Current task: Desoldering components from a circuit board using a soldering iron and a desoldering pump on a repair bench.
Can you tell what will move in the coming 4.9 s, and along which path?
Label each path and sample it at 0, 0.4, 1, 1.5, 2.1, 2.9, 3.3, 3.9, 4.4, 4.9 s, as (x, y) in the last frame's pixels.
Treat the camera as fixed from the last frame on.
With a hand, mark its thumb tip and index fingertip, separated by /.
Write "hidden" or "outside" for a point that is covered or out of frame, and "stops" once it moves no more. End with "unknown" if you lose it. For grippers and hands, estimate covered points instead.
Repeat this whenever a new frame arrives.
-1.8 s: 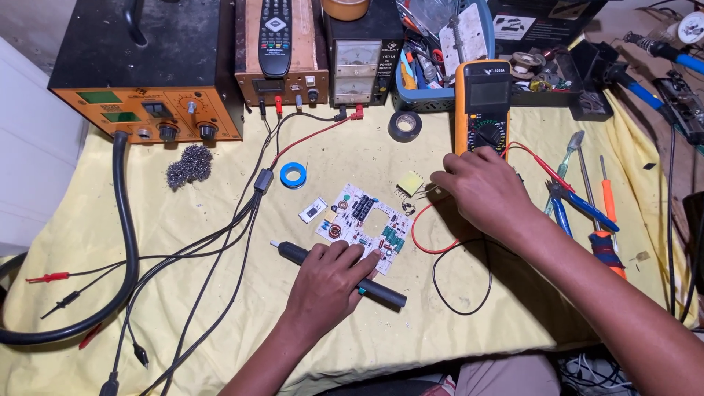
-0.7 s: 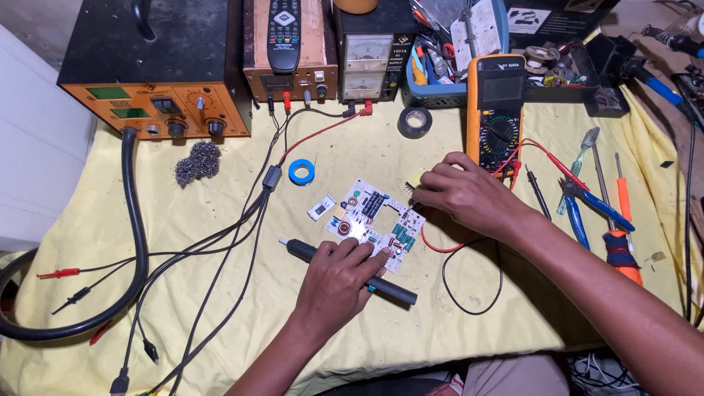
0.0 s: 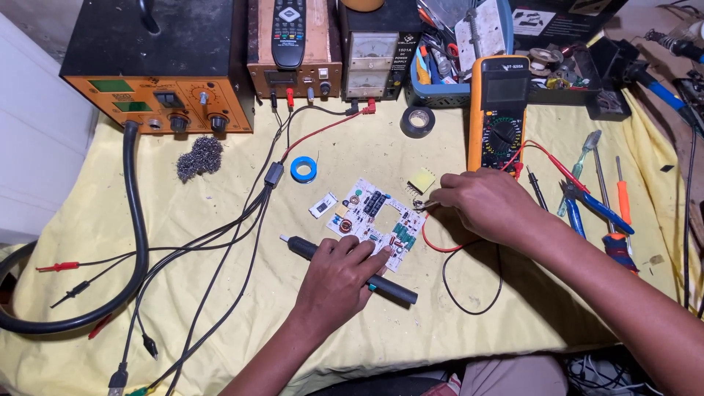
metal tweezers: (431, 205) (429, 208) (430, 214) (425, 206) (434, 216) (423, 221) (425, 223) (423, 218) hidden hidden
right hand: (467, 201)/(434, 202) (441, 205)/(424, 208) (443, 218)/(428, 212) (448, 207)/(425, 206) (444, 215)/(423, 208) (441, 221)/(434, 231) (428, 223)/(422, 224) (435, 222)/(435, 226) (425, 210)/(424, 214) (423, 209)/(422, 213)

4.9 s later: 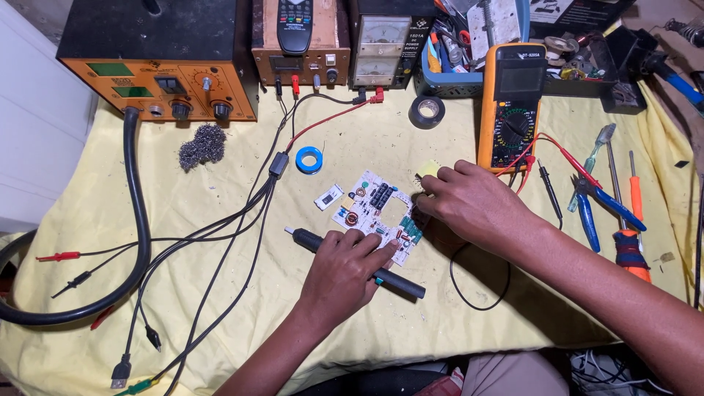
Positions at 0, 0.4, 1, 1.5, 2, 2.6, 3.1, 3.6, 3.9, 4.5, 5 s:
white and green circuit board: (381, 216) (381, 216) (381, 216) (381, 216) (381, 216) (381, 216) (379, 214) (381, 222) (382, 235) (366, 252) (361, 260)
black desoldering pump: (356, 263) (356, 262) (355, 262) (358, 262) (358, 263) (359, 262) (346, 271) (327, 279) (312, 278) (258, 281) (250, 287)
metal tweezers: hidden hidden (431, 212) (431, 215) (431, 216) (433, 214) (401, 185) (387, 201) (397, 208) (389, 222) (385, 218)
left hand: (388, 263)/(395, 249) (386, 264)/(395, 248) (388, 263)/(397, 248) (382, 263)/(398, 243) (384, 263)/(399, 242) (387, 263)/(400, 242) (365, 270)/(377, 240) (346, 274)/(359, 251) (333, 269)/(342, 246) (302, 278)/(294, 248) (284, 289)/(286, 268)
right hand: (432, 202)/(431, 205) (426, 204)/(426, 207) (442, 215)/(432, 213) (440, 217)/(444, 232) (436, 217)/(432, 229) (442, 212)/(446, 233) (397, 201)/(383, 179) (399, 205)/(396, 200) (404, 221)/(421, 216) (392, 248)/(395, 234) (387, 256)/(391, 221)

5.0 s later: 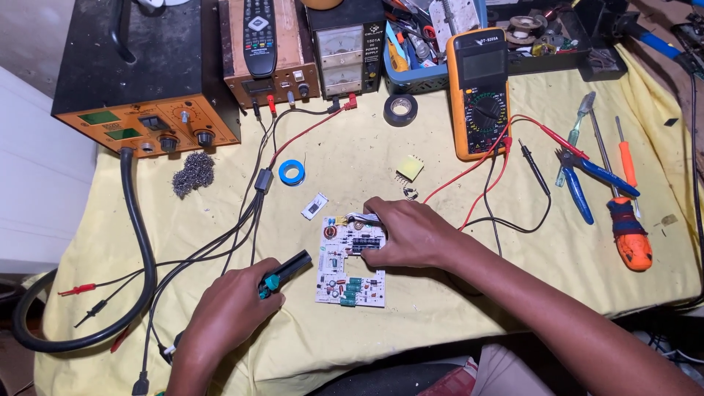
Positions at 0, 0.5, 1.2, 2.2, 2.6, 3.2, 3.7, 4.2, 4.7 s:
white and green circuit board: (352, 262) (366, 201) (365, 222) stops
black desoldering pump: (244, 299) (288, 269) (305, 260) (302, 261) (303, 261) (304, 264) (308, 264) (311, 264) (304, 261)
metal tweezers: (365, 219) (421, 181) (382, 251) (369, 238) (376, 239) (374, 238) (370, 238) (370, 238) (383, 224)
left hand: (276, 297)/(278, 278) (317, 242)/(316, 221) (341, 237)/(338, 235) (336, 239)/(330, 240) (336, 238)/(330, 241) (338, 243)/(333, 243) (349, 251)/(329, 246) (348, 248)/(328, 242) (341, 244)/(333, 244)
right hand: (369, 255)/(373, 221) (388, 201)/(405, 186) (397, 256)/(383, 246) (382, 241)/(381, 241) (380, 244)/(375, 240) (380, 243)/(375, 239) (380, 240)/(375, 238) (379, 241)/(373, 238) (385, 251)/(379, 218)

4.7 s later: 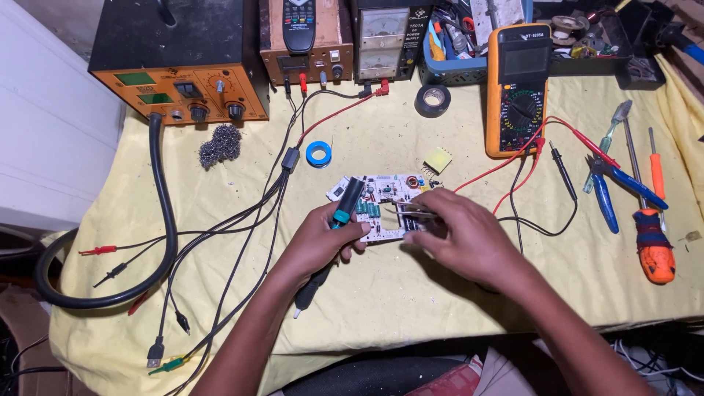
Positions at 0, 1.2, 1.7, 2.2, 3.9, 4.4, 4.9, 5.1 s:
white and green circuit board: (389, 208) (411, 214) (412, 214) (411, 209) (408, 242) (421, 238) (412, 230) (411, 229)
black desoldering pump: (329, 243) (330, 236) (331, 236) (332, 240) (347, 228) stops
metal tweezers: (416, 212) (491, 177) (490, 177) (485, 176) (503, 189) stops
blue-handled soldering iron: (692, 49) (692, 49) (692, 49) (692, 49) (692, 49) outside (627, 181) (573, 244)
left hand: (370, 230)/(360, 228) (361, 215)/(363, 203) (365, 217)/(365, 206) (361, 209)/(356, 197) (386, 224)/(391, 219) (398, 222)/(400, 217) (392, 214)/(395, 210) (393, 215)/(395, 212)
right hand: (414, 240)/(410, 207) (444, 190)/(443, 197) (444, 191)/(443, 197) (442, 188)/(441, 194) (662, 96)/(653, 85) (701, 59)/(692, 66) (687, 166)/(677, 161) (562, 239)/(561, 215)

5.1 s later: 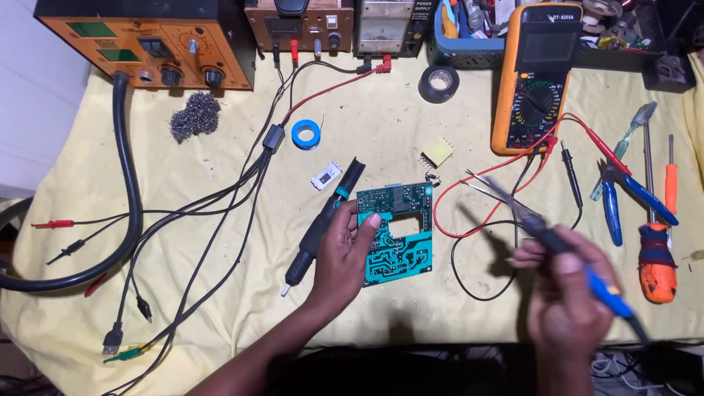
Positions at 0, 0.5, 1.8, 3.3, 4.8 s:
blue-handled soldering iron: (572, 264) (503, 285) (501, 284) (508, 276) outside
right hand: (561, 259)/(563, 229) (481, 266)/(490, 259) (477, 263)/(484, 257) (481, 252)/(485, 252) outside

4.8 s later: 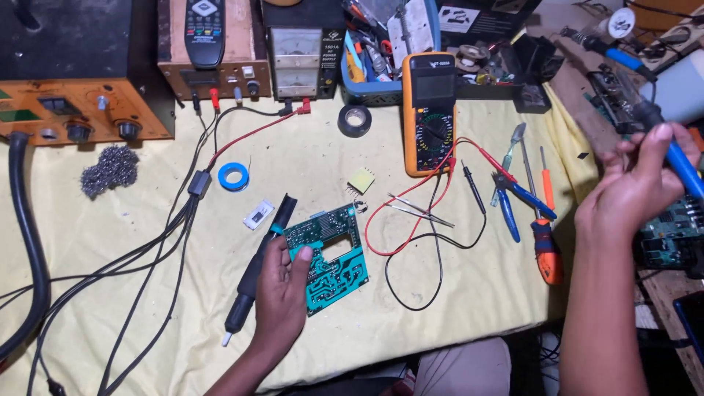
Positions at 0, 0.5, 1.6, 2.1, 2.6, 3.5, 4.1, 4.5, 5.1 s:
white and green circuit board: (327, 259) (329, 257) (329, 255) (323, 254) (321, 256) (328, 292) (332, 266) (331, 255) (329, 249)
blue-handled soldering iron: (667, 141) (608, 82) (575, 87) stops
small yellow transformer: (361, 180) (361, 180) (361, 180) (361, 180) (361, 180) (361, 180) (357, 174) (354, 169) (340, 159)
left hand: (307, 250)/(306, 253) (307, 250)/(311, 239) (301, 248)/(306, 240) (292, 248)/(294, 251) (298, 252)/(298, 243) (314, 332)/(310, 312) (328, 297)/(329, 294) (326, 279)/(325, 284) (326, 270)/(323, 280)
right hand: (659, 130)/(661, 132) (600, 69)/(597, 83) (592, 92)/(572, 97) unknown

